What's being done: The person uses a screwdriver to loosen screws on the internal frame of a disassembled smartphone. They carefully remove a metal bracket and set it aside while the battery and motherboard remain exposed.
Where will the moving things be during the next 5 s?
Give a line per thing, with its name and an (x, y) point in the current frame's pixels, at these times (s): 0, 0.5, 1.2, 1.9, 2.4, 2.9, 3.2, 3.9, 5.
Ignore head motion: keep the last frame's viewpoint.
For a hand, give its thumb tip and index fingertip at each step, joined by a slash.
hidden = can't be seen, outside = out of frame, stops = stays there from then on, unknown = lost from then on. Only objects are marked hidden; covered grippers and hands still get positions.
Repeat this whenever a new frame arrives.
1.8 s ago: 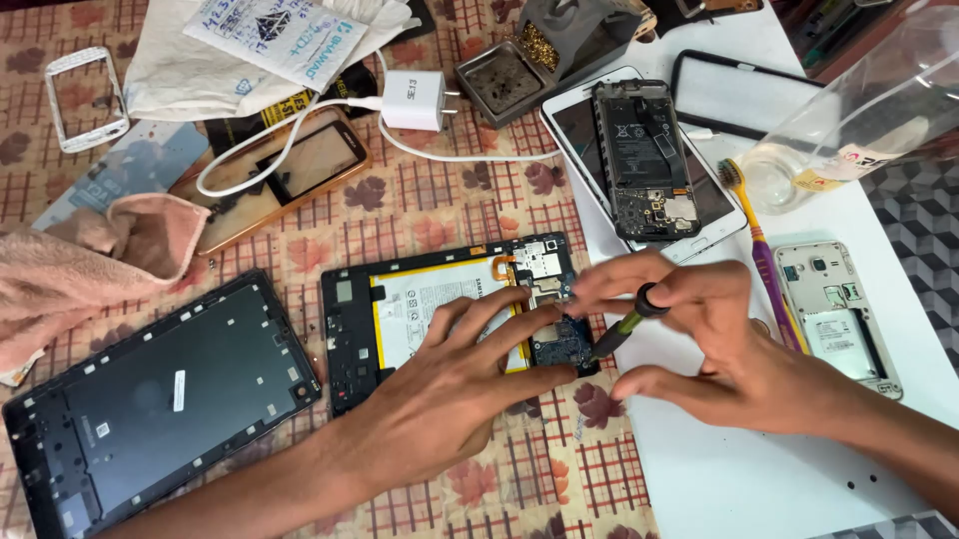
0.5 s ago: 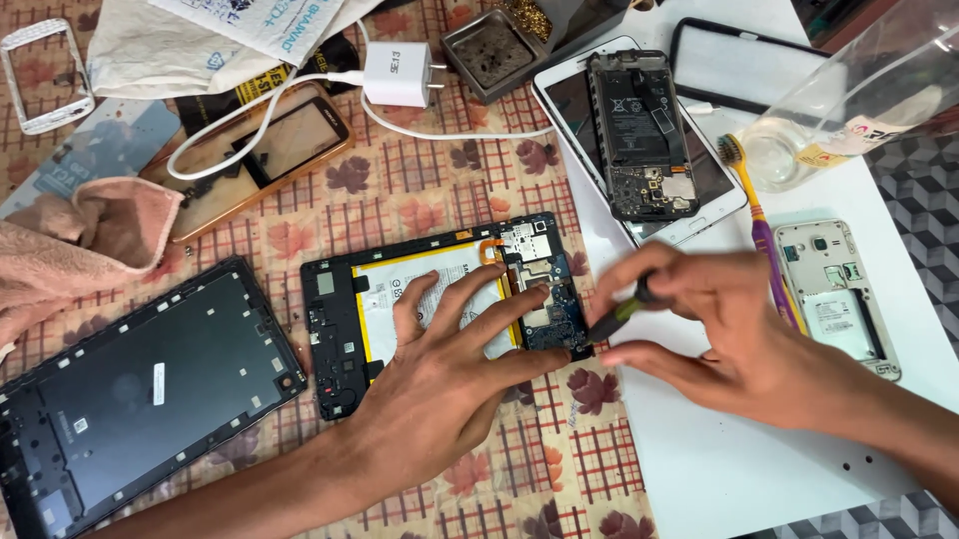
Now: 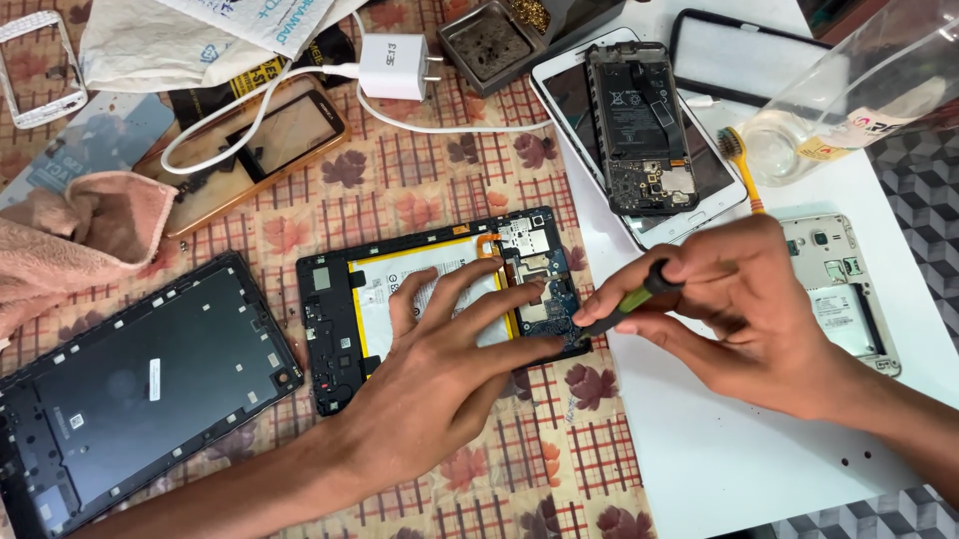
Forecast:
green and black precision screwdriver: (626, 305) (822, 157) (802, 164) (685, 237) (661, 257) (630, 271) (622, 277) (572, 301) (536, 269)
left hand: (502, 374)/(554, 355) (514, 359)/(579, 344) (524, 331)/(580, 323) (512, 341)/(553, 337) (503, 378)/(558, 366) (451, 360)/(508, 347) (457, 392)/(520, 353) (471, 388)/(526, 353) (488, 384)/(536, 346)
right hand: (642, 326)/(668, 265) (811, 186)/(840, 169) (789, 181)/(795, 148) (682, 261)/(762, 180) (659, 278)/(729, 203) (626, 283)/(696, 220) (620, 290)/(690, 232) (553, 338)/(615, 273) (557, 280)/(560, 219)

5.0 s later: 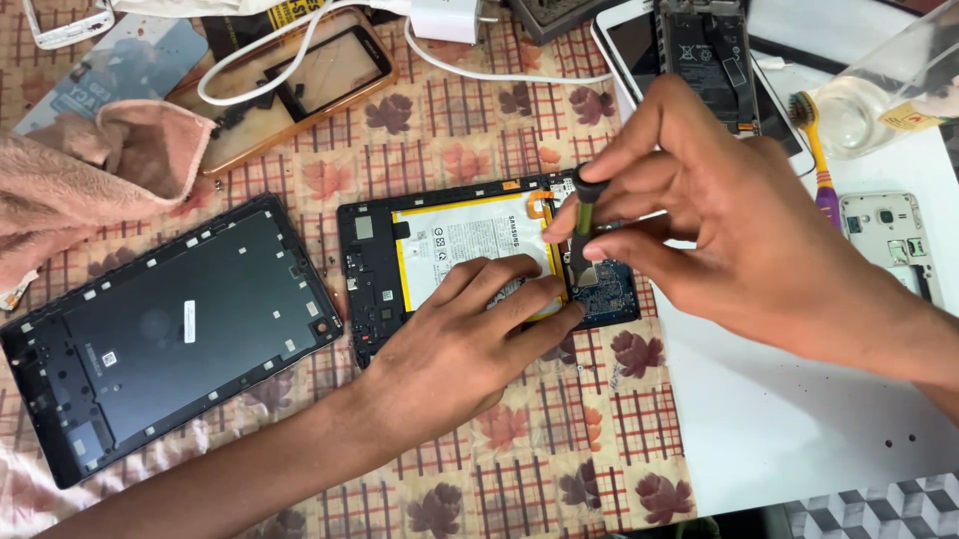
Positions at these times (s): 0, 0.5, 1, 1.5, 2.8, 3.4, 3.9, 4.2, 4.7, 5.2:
green and black precision screwdriver: (583, 232) (589, 254) (605, 256) (617, 251) (606, 241) (629, 259) (640, 253) (635, 254) (640, 180) (638, 174)
left hand: (514, 350)/(567, 314) (524, 350)/(569, 317) (527, 354)/(573, 321) (523, 363)/(567, 324) (509, 336)/(549, 302) (546, 329)/(571, 296) (569, 389)/(577, 359) (539, 343)/(569, 329) (477, 305)/(565, 253) (477, 303)/(528, 264)
right hand: (604, 245)/(614, 180) (613, 283)/(618, 223) (620, 301)/(651, 217) (628, 278)/(664, 204) (614, 313)/(648, 210) (647, 299)/(697, 205) (645, 297)/(699, 187) (644, 298)/(689, 192) (633, 211)/(706, 119) (634, 201)/(706, 108)

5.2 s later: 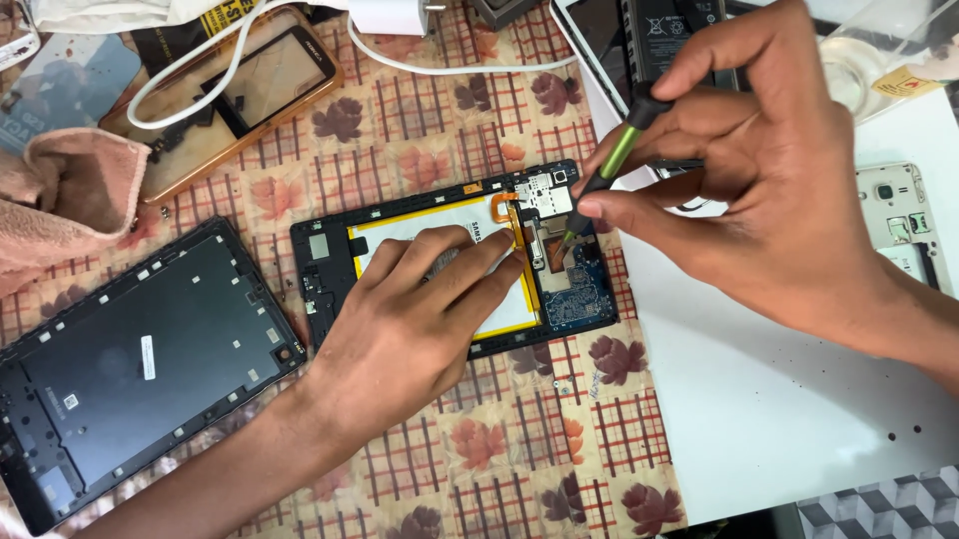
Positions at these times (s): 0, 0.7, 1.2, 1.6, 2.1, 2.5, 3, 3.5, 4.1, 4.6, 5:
green and black precision screwdriver: (608, 168) (608, 165) (636, 113) (628, 109) (615, 107) (615, 107) (601, 100) (537, 115) (548, 87) (542, 106) (541, 82)
left hand: (459, 307)/(507, 265) (463, 310)/(508, 266) (461, 321)/(536, 271) (498, 302)/(497, 183) (482, 290)/(512, 231) (491, 294)/(514, 233) (491, 297)/(514, 233) (485, 292)/(512, 228) (484, 304)/(535, 251) (483, 304)/(533, 248) (483, 307)/(531, 240)
right hand: (608, 195)/(673, 93) (607, 187)/(679, 96) (630, 132)/(727, 57) (620, 123)/(710, 41) (605, 120)/(706, 63) (609, 118)/(699, 55) (597, 123)/(681, 55) (548, 129)/(579, 54) (531, 134)/outside (548, 127)/(562, 29) (556, 115)/(570, 15)

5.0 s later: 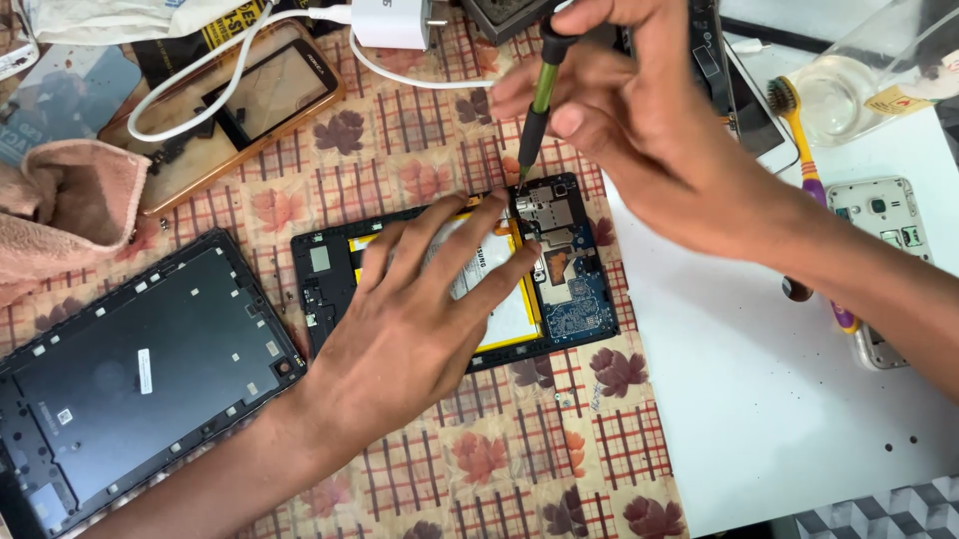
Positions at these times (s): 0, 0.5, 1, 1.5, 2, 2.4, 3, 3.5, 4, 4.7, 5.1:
green and black precision screwdriver: (541, 97) (551, 110) (539, 104) (534, 108) (534, 112) (535, 115) (547, 99) (538, 116) (533, 96) (559, 85) (561, 81)
left hand: (482, 318)/(530, 251) (505, 327)/(525, 245) (505, 327)/(524, 247) (507, 329)/(527, 246) (505, 330)/(528, 248) (506, 330)/(526, 246) (510, 332)/(529, 251) (505, 332)/(527, 248) (508, 330)/(530, 247) (474, 191)/(501, 181) (479, 190)/(482, 203)
right hand: (556, 129)/(570, 32) (547, 140)/(599, 39) (521, 179)/(573, 23) (535, 160)/(566, 49) (544, 152)/(574, 41) (548, 154)/(572, 57) (545, 152)/(584, 39) (545, 156)/(566, 51) (546, 163)/(566, 24) (558, 137)/(606, 18) (555, 130)/outside

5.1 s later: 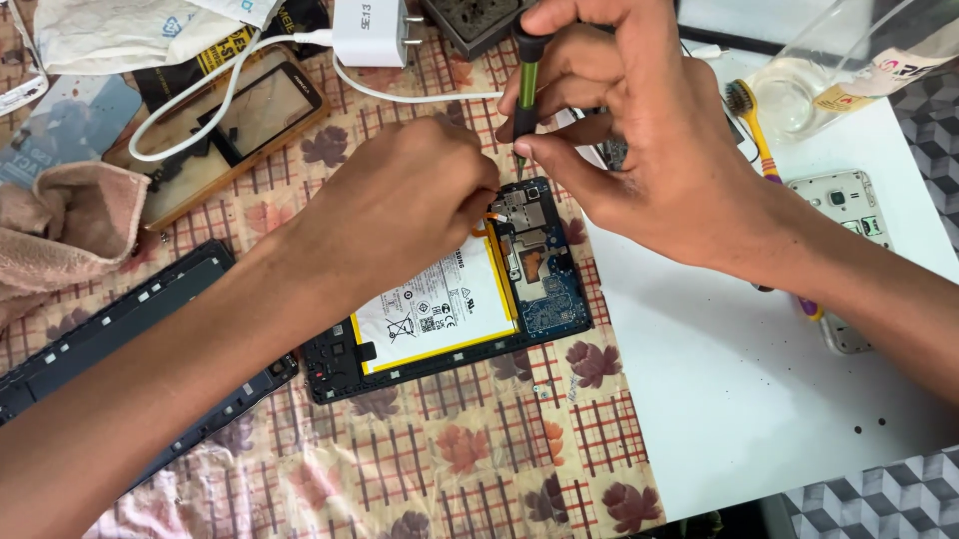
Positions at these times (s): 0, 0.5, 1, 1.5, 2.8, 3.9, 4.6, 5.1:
green and black precision screwdriver: (527, 90) (550, 64) (552, 63) (545, 68) (532, 96) (531, 110) (510, 123) (526, 124)
left hand: (463, 196)/(467, 208) (481, 206)/(510, 188) (495, 217)/(477, 204) (481, 186)/(480, 169) (412, 213)/(467, 198) (414, 217)/(482, 203) (413, 220)/(481, 205) (429, 220)/(495, 210)
right hand: (527, 136)/(547, 12) (559, 108)/(605, 11) (561, 104)/(604, 32) (552, 112)/(598, 35) (524, 137)/(581, 33) (529, 141)/(598, 24) (525, 160)/(538, 68) (525, 180)/(553, 73)

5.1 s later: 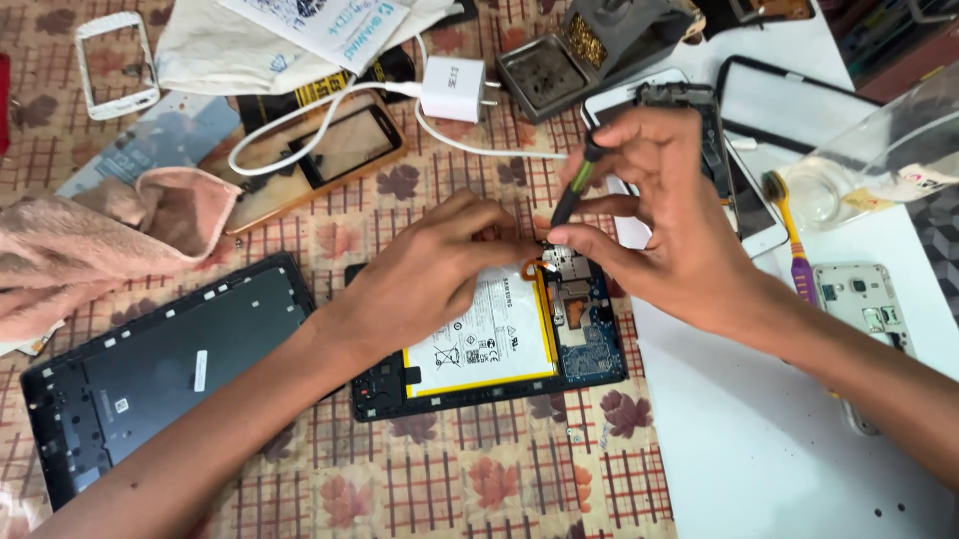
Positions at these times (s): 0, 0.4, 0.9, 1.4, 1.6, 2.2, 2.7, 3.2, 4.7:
green and black precision screwdriver: (578, 183) (591, 179) (593, 179) (619, 156) (616, 162) (610, 163) (610, 175) (601, 178) (596, 170)
left hand: (468, 257)/(533, 256) (475, 265)/(543, 255) (479, 258)/(549, 254) (474, 261)/(549, 236) (475, 266)/(544, 240) (477, 267)/(544, 241) (494, 250)/(548, 226) (503, 250)/(543, 231) (506, 199)/(496, 193)
right hand: (568, 232)/(611, 143) (582, 203)/(625, 124) (601, 203)/(637, 140) (609, 186)/(663, 104) (608, 189)/(656, 107) (604, 201)/(649, 116) (595, 203)/(648, 132) (604, 204)/(635, 135) (603, 206)/(626, 121)

